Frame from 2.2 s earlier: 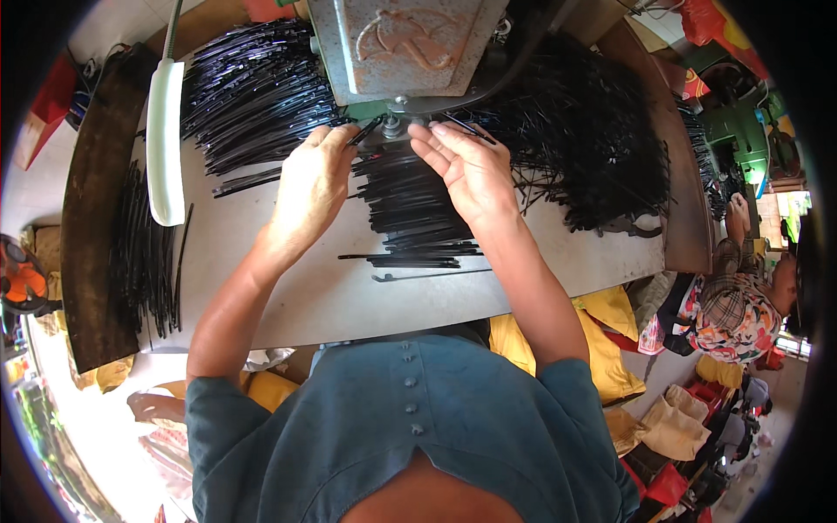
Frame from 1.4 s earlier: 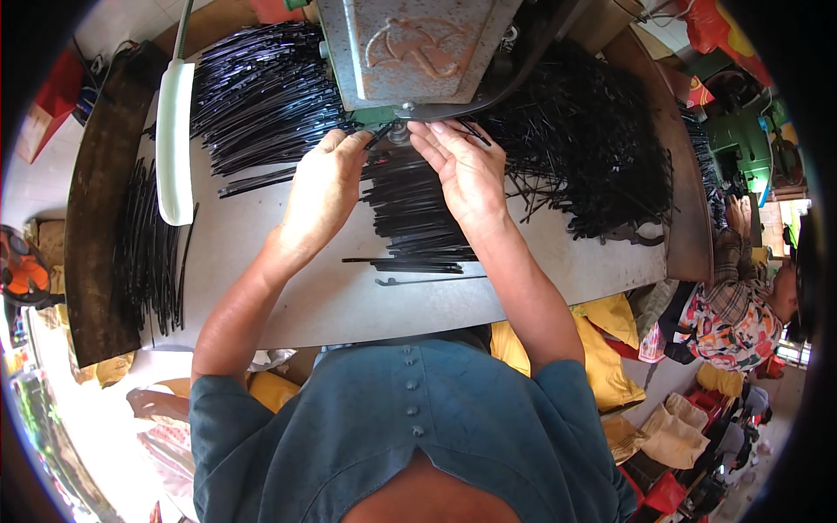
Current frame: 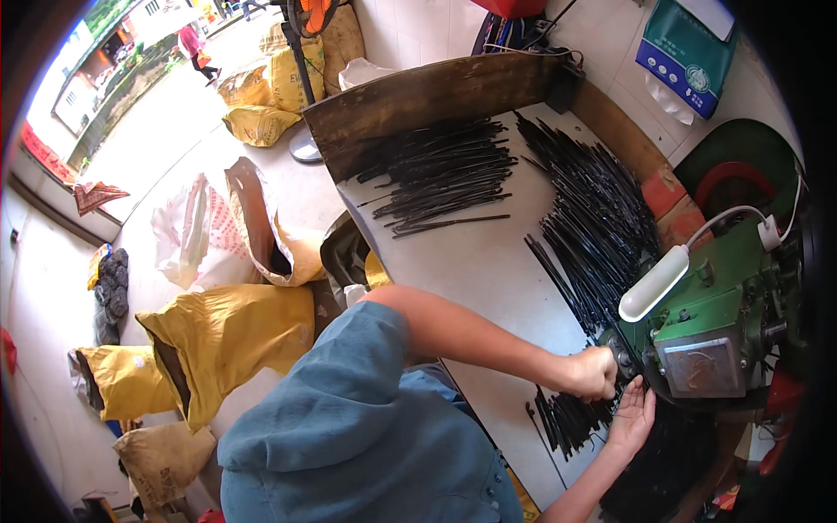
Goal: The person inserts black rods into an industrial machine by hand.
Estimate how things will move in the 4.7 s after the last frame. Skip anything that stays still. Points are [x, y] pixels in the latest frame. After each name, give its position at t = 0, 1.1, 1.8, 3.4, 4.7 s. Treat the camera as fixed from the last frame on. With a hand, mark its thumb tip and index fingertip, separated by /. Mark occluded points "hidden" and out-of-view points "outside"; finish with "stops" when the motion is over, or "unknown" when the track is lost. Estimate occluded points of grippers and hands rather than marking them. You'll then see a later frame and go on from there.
black hinged umbrella rib: [624, 366] [626, 343] [618, 329] hidden [572, 356]
thin black wire rod: hidden hidden [604, 437] [596, 436] [574, 414]
left hand: [611, 390]/[608, 386] [628, 326]/[619, 337] [622, 317]/[616, 325] unknown
right hand: [653, 390]/[645, 379] [648, 378]/[641, 368] [634, 438]/[634, 431] [633, 362]/[621, 365] [625, 361]/[618, 361]

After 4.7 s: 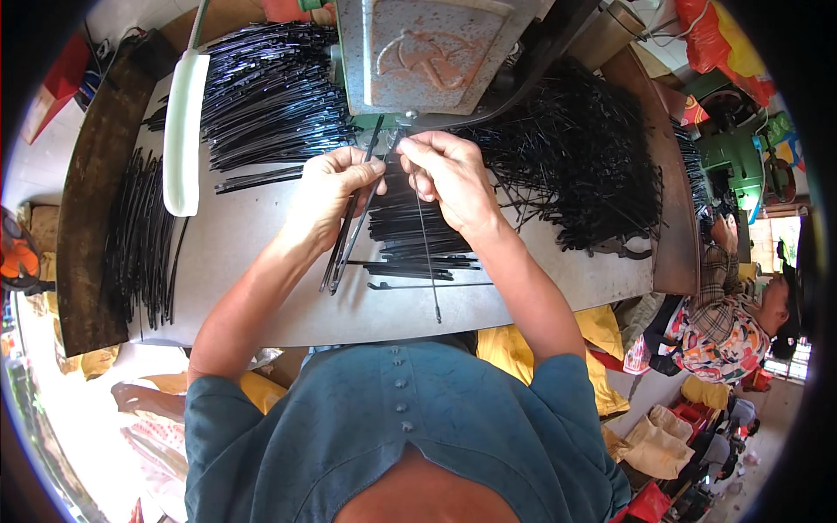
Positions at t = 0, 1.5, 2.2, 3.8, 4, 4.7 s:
black hinged umbrella rib: [353, 209] [404, 127] hidden hidden hidden hidden
small wire hook: hidden hidden hidden [441, 170] [419, 151] [418, 143]
left hand: [382, 165]/[375, 172] [409, 147]/[397, 138] [256, 196]/[254, 175] [361, 166]/[366, 153] [355, 154]/[368, 133] [356, 156]/[367, 136]
right hand: [407, 145]/[402, 152] [434, 126]/[431, 141] [523, 189]/[516, 180] [466, 176]/[464, 166] [425, 160]/[425, 164] [431, 156]/[434, 161]

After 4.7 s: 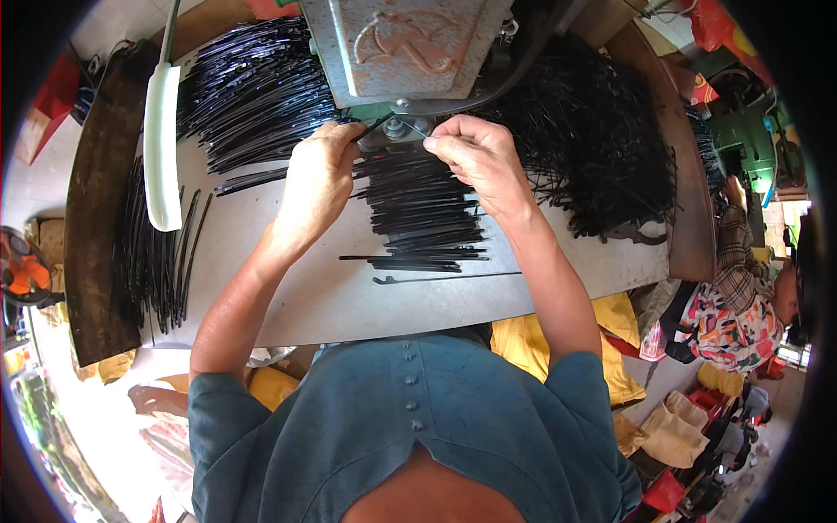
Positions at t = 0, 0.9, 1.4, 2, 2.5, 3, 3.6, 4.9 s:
short black channel rod: [366, 131] [370, 129] [416, 157] [449, 134] [463, 130] [463, 126] stops
black hinged umbrella rib: hidden hidden hidden [351, 141] [364, 138] [365, 134] [371, 134] [380, 123]
left hand: [353, 147]/[363, 126] [354, 145]/[365, 124] [383, 183]/[385, 167] [344, 153]/[345, 137] [365, 151]/[367, 123] [368, 145]/[372, 119] [368, 145]/[370, 123] [409, 176]/[401, 164]
right hand: [430, 142]/[434, 147] [428, 140]/[430, 145] [418, 146]/[417, 149] [440, 131]/[432, 137] [443, 121]/[439, 119] [441, 115]/[436, 111] [439, 118]/[436, 111] [463, 111]/[449, 110]

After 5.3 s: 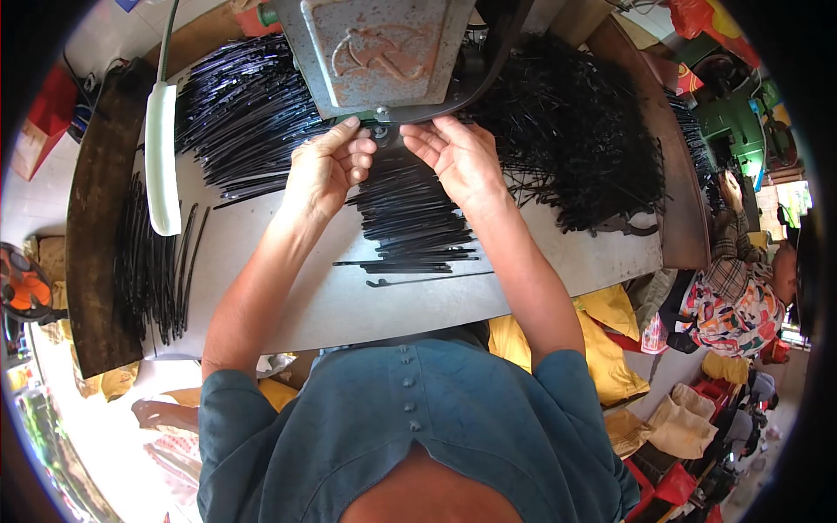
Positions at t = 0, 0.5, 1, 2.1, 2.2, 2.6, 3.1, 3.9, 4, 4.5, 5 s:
black hinged umbrella rib: [377, 127] [373, 128] [373, 128] [389, 191] [354, 209] [332, 214] [332, 213] [335, 213] [335, 213] [336, 214] [342, 210]
thin black wire rod: hidden hidden hidden [499, 193] [485, 196] [462, 218] [469, 218] [462, 221] [462, 221] [460, 225] [424, 230]
left hand: [350, 119]/[362, 132] [351, 119]/[362, 132] [351, 122]/[362, 135] [351, 143]/[360, 142] [356, 148]/[362, 150] [360, 160]/[363, 155] [363, 160]/[366, 150] [366, 162]/[368, 151] [365, 162]/[368, 151] [365, 163]/[366, 156] [369, 157]/[363, 166]
right hand: [439, 110]/[424, 112] [438, 118]/[430, 119] [436, 117]/[426, 118] [546, 153]/[548, 142] [503, 155]/[504, 144] [397, 137]/[395, 146] [395, 132]/[388, 141] [393, 135]/[389, 144] stops

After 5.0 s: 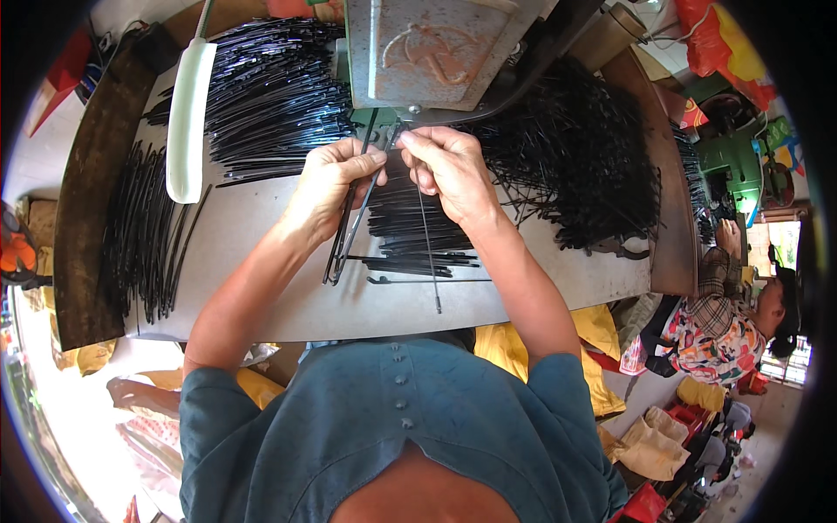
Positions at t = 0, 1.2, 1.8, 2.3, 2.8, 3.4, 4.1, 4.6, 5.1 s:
black hinged umbrella rib: [352, 203] [357, 209] [181, 234] [181, 234] [181, 234] [196, 209] [233, 216] [336, 205] [372, 209]
thin black wire rod: [426, 233] [394, 229] [199, 250] [199, 250] [199, 250] hidden hidden hidden hidden
left hand: [384, 154]/[377, 162] [385, 148]/[381, 152] [338, 184]/[342, 168] [407, 197]/[413, 184] [389, 180]/[394, 164] [203, 221]/[193, 192] [240, 216]/[246, 201] [335, 205]/[341, 198] [367, 187]/[372, 196]
right hand: [407, 136]/[401, 148] [411, 136]/[404, 146] [493, 171]/[494, 168] [506, 178]/[503, 171] [483, 178]/[477, 170] [468, 177]/[463, 175] [484, 187]/[482, 184] [630, 274]/[631, 255] [628, 267]/[629, 253]

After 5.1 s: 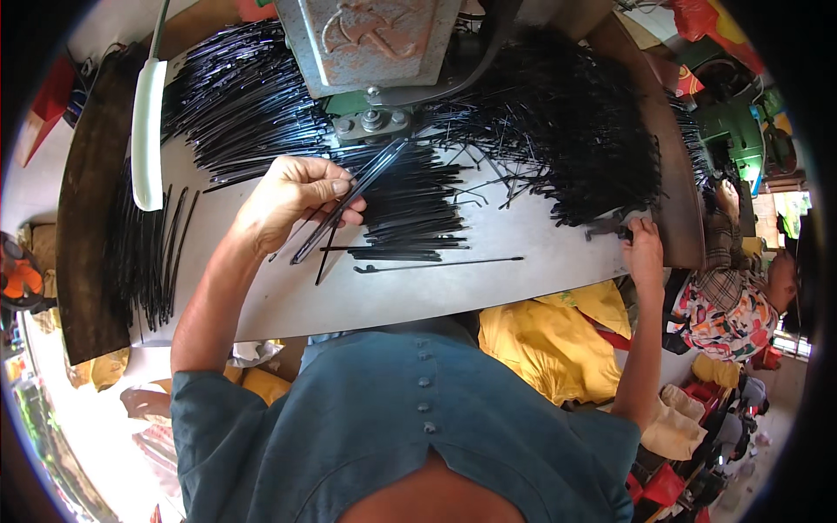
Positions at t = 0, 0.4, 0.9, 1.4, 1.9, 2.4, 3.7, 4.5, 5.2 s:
dark metal pliers: [617, 229] [708, 256] [483, 178] [465, 174] [466, 175] [461, 173] [435, 192] [436, 203] [611, 247]
black hinged umbrella rib: [348, 199] [355, 199] [353, 199] [351, 195] [352, 195] [346, 191] [317, 223] [320, 221] [345, 236]
left hand: [347, 178]/[353, 186] [361, 178]/[363, 186] [355, 198]/[351, 202] [354, 202]/[350, 198] [353, 204]/[350, 197] [348, 203]/[346, 195] [344, 198]/[343, 192] [356, 205]/[347, 201] [327, 180]/[321, 184]
right hand: [632, 242]/[632, 227] [664, 242]/[668, 216] [530, 194]/[519, 164] [517, 174]/[508, 147] [519, 172]/[511, 149] [513, 165]/[509, 148] [491, 214]/[482, 167] [507, 223]/[485, 169] [617, 259]/[617, 227]

